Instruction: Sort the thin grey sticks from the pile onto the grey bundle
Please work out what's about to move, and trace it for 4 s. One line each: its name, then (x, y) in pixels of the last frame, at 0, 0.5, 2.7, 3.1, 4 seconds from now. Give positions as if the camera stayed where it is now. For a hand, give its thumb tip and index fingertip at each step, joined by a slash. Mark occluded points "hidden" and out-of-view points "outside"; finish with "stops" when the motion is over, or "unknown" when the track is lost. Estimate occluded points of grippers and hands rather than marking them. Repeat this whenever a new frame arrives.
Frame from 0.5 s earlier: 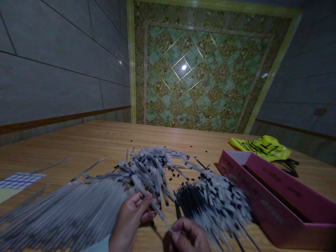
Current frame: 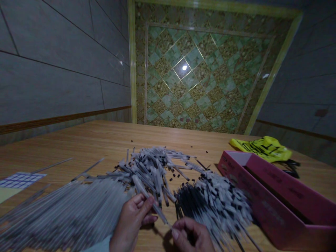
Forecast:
thin grey stick: (153, 203) (138, 192) (155, 221) hidden hidden
left hand: (157, 196)/(155, 202) (137, 181)/(138, 186) (156, 212)/(153, 231) (135, 181)/(136, 181) (122, 193)/(129, 187)

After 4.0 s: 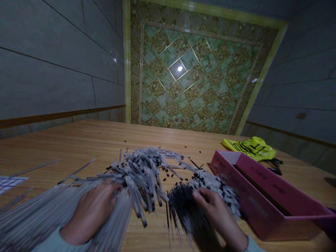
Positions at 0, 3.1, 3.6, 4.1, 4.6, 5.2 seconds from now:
thin grey stick: hidden (147, 217) (150, 205) (151, 213) stops
left hand: (114, 194)/(121, 189) (154, 219)/(154, 222) (156, 214)/(154, 223) (138, 213)/(149, 212) (137, 211)/(145, 218) (139, 211)/(148, 217)

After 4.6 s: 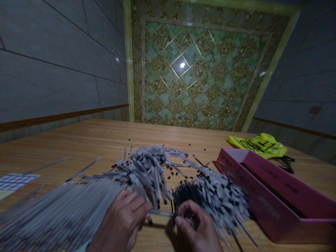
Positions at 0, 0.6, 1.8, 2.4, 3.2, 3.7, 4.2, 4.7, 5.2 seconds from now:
thin grey stick: (156, 212) (156, 213) (156, 215) (157, 218) (155, 209) (156, 211) (159, 214) (137, 190) hidden
left hand: (142, 210)/(150, 216) (144, 210)/(153, 216) (144, 214)/(151, 221) (144, 218)/(145, 232) (136, 215)/(144, 223) (137, 217)/(145, 225) (141, 216)/(146, 226) (127, 191)/(132, 191) (112, 194)/(111, 202)
right hand: (175, 216)/(179, 218) (175, 216)/(176, 215) (174, 220)/(175, 224) (179, 219)/(175, 226) (222, 171)/(221, 174) (206, 180)/(204, 173) (181, 208)/(181, 219) (198, 190)/(197, 189) (188, 201)/(185, 205)

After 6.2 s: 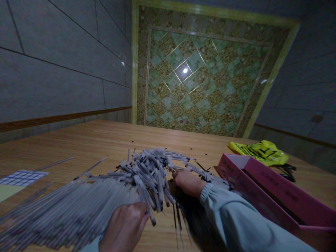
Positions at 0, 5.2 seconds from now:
left hand: (145, 214)/(145, 222) (157, 206)/(154, 209)

